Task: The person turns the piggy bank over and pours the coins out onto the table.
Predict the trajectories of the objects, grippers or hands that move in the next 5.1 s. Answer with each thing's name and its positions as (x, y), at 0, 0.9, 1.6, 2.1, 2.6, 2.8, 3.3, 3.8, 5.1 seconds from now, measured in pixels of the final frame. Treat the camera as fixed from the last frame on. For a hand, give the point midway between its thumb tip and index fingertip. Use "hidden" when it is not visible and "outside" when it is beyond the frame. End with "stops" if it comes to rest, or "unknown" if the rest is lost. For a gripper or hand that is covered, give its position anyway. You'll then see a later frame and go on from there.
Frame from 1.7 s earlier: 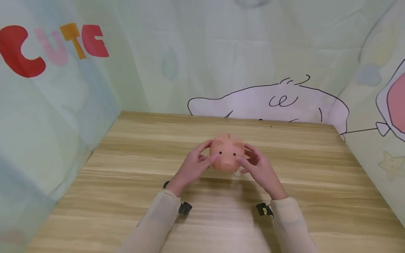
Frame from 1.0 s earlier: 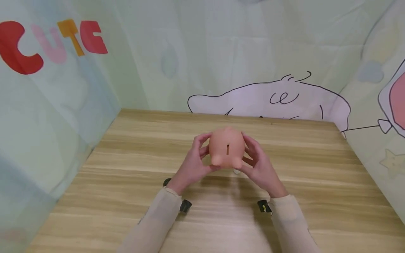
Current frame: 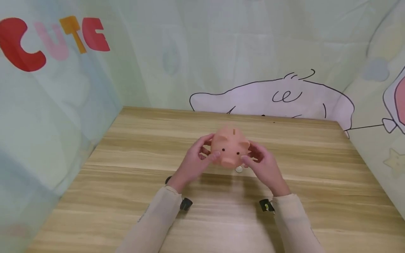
pink piggy bank: (230, 147) (228, 160) (228, 151) (229, 150) (229, 149) (229, 149) (229, 149) (229, 149) (229, 163)
left hand: (211, 145) (207, 153) (208, 148) (210, 144) (212, 149) (212, 149) (212, 150) (212, 150) (209, 157)
right hand: (234, 148) (235, 157) (232, 151) (231, 149) (230, 152) (231, 153) (230, 152) (230, 153) (235, 158)

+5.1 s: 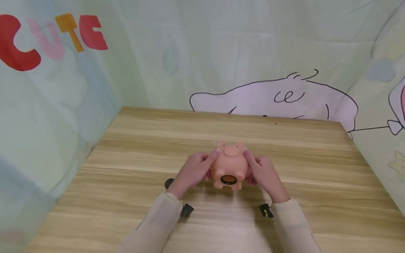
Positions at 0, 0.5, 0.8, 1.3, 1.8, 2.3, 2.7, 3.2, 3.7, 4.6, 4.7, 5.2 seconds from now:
pink piggy bank: (230, 165) (229, 155) (230, 155) (229, 154) (230, 149) (230, 157) (229, 165) (228, 160) (230, 150) (230, 168) (229, 169) (229, 158)
left hand: (209, 159) (211, 150) (213, 153) (214, 153) (213, 150) (212, 154) (211, 160) (214, 154) (213, 152) (211, 160) (211, 162) (213, 153)
right hand: (236, 161) (231, 153) (231, 155) (232, 154) (233, 151) (233, 155) (233, 160) (229, 156) (232, 153) (233, 160) (234, 161) (229, 156)

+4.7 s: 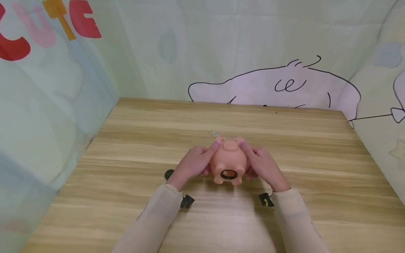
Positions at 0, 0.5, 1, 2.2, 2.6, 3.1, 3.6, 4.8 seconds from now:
pink piggy bank: (228, 160) (228, 150) (229, 140) (229, 152) (230, 146) (228, 146) (229, 143) (227, 156)
left hand: (210, 154) (212, 145) (211, 143) (209, 146) (211, 140) (213, 145) (211, 145) (210, 152)
right hand: (233, 152) (229, 147) (231, 144) (237, 148) (232, 143) (231, 148) (231, 146) (229, 151)

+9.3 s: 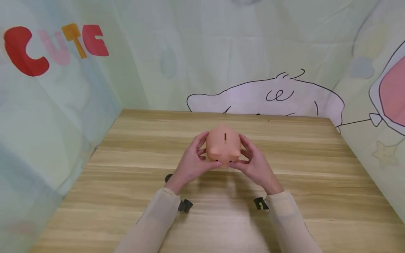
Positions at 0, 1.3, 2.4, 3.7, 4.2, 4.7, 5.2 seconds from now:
pink piggy bank: (223, 145) (224, 147) (224, 152) (223, 147) (223, 147) (221, 153) (220, 159)

